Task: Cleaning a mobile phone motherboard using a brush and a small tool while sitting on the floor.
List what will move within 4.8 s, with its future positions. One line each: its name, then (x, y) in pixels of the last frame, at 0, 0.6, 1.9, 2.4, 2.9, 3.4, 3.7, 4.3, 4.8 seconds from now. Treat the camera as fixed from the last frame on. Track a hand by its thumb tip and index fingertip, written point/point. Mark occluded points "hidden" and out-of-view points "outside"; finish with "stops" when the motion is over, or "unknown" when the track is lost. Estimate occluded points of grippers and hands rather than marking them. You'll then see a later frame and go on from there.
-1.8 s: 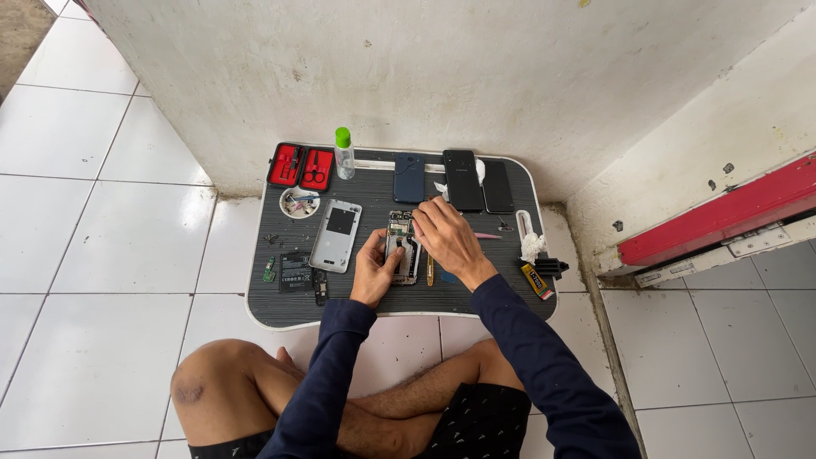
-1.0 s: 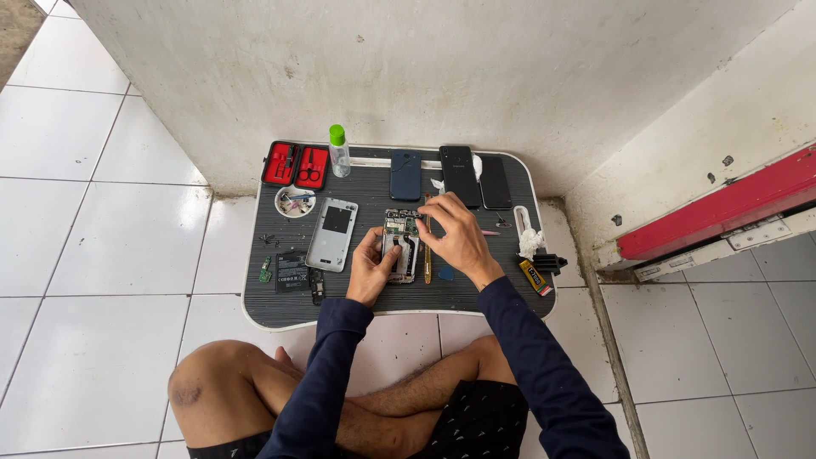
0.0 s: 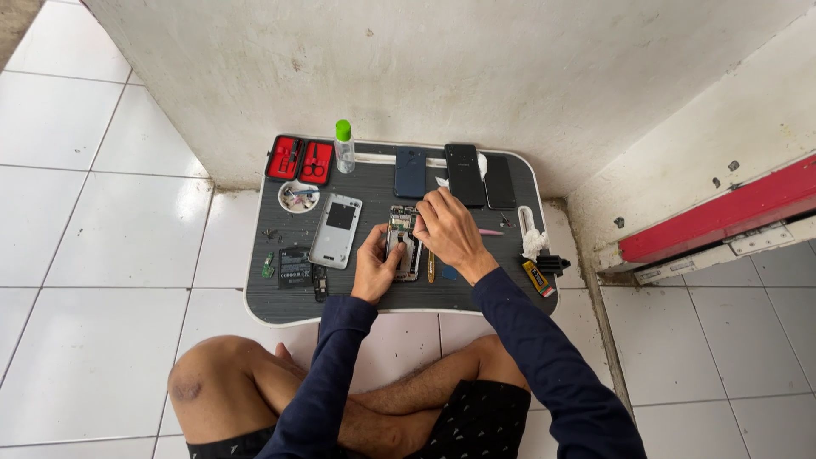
opened phone chassis with green motherboard: (404, 242) (404, 244) (401, 255) (402, 256) (400, 254) (398, 247) (389, 232) stops
small black phone board piece: (404, 210) (406, 211) (418, 224) (420, 226) (424, 226) (439, 239) (451, 253) (402, 245) (414, 240)
orange toothbrush: (431, 260) (431, 260) (431, 260) (431, 260) (431, 260) (431, 260) (431, 260) (444, 235) (474, 266)
left hand: (403, 245)/(400, 232) (401, 245)/(399, 231) (406, 225)/(407, 232) (419, 229)/(414, 234) (409, 224)/(410, 225) (408, 279)/(398, 248) (405, 250)/(392, 239) (382, 247)/(385, 250) (403, 246)/(406, 250)
right hand: (424, 213)/(422, 210) (424, 215)/(423, 211) (433, 235)/(433, 233) (431, 235)/(432, 233) (435, 235)/(434, 228) (448, 248)/(450, 240) (453, 260)/(456, 253) (428, 244)/(434, 229) (458, 285)/(458, 274)

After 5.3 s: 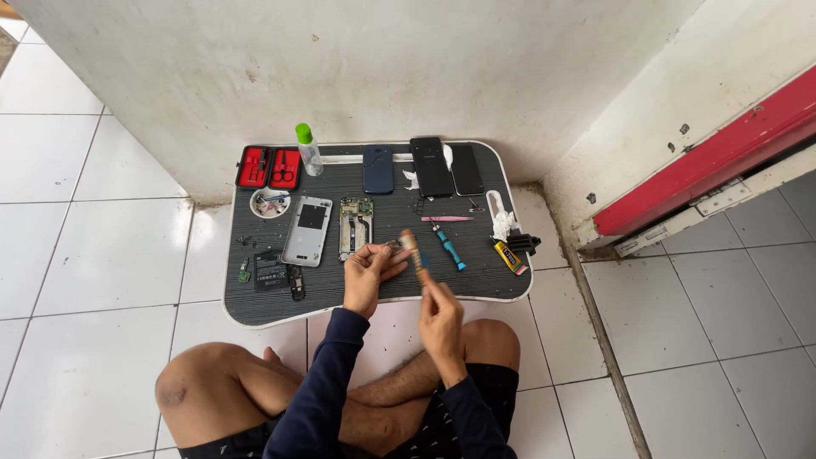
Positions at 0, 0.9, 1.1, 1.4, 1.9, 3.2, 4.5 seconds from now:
small black phone board piece: (395, 244) (406, 254) (417, 251) (417, 249) (421, 255) (404, 242) (406, 243)
orange toothbrush: (420, 268) (431, 260) (436, 240) (436, 235) (438, 237) (412, 276) (411, 279)
left hand: (386, 247)/(390, 253) (397, 254)/(398, 260) (422, 261)/(423, 260) (421, 263)/(422, 258) (405, 248)/(411, 252) (387, 245)/(391, 251) (388, 244)/(394, 251)
right hand: (425, 291)/(421, 270) (425, 274)/(432, 260) (422, 264)/(419, 261) (429, 255)/(420, 261) (437, 257)/(429, 263) (416, 296)/(412, 283) (415, 300)/(412, 284)

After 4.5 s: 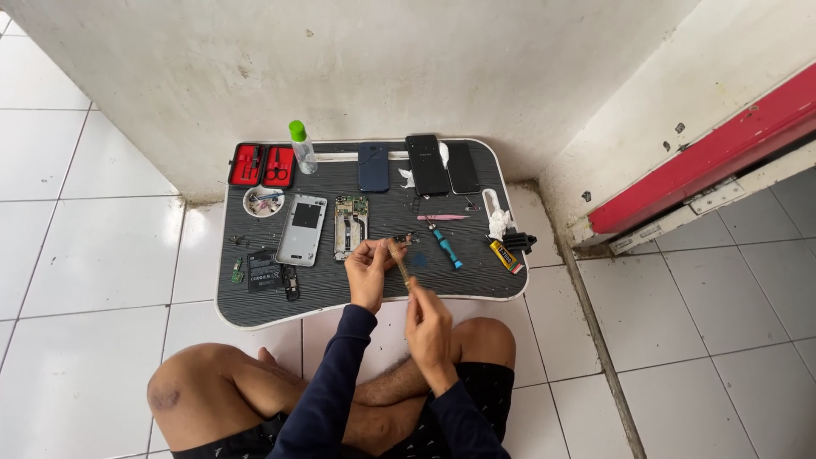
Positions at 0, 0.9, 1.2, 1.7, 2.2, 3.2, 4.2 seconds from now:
small black phone board piece: (402, 240) (397, 241) (399, 240) (400, 239) (400, 240) (289, 246) (259, 260)
orange toothbrush: (407, 275) (423, 265) (405, 276) (402, 275) (403, 275) (456, 225) (447, 225)
left hand: (384, 240)/(389, 247) (384, 243)/(389, 249) (380, 242)/(387, 248) (381, 241)/(387, 247) (382, 242)/(389, 247) (268, 249)/(274, 252) (241, 263)/(238, 263)
right hand: (411, 296)/(408, 280) (425, 287)/(424, 273) (408, 294)/(405, 280) (407, 294)/(406, 281) (408, 296)/(407, 280) (456, 244)/(456, 233) (452, 244)/(451, 235)

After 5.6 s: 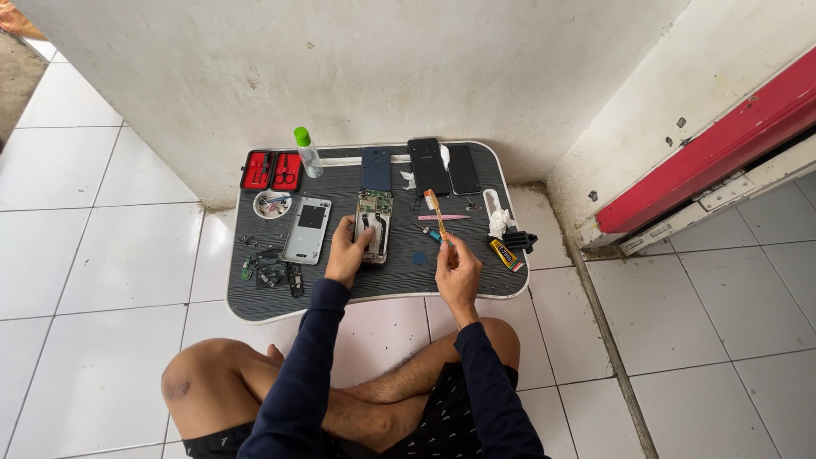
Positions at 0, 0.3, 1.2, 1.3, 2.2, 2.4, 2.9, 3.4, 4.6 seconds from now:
orange toothbrush: (441, 228) (438, 227) (405, 217) (386, 227) (416, 212) (400, 224) (408, 213) (390, 224) (408, 206)
right hand: (445, 243)/(444, 234) (443, 244)/(441, 231) (412, 235)/(406, 222) (398, 241)/(390, 231) (424, 231)/(418, 221) (410, 238)/(402, 227) (418, 233)/(412, 219) (401, 240)/(394, 228) (424, 221)/(417, 213)

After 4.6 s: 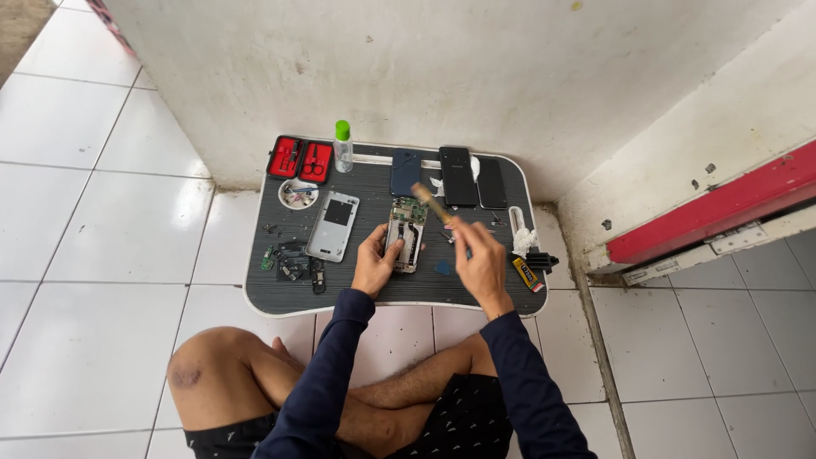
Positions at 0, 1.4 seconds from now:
orange toothbrush: (444, 214) (459, 223)

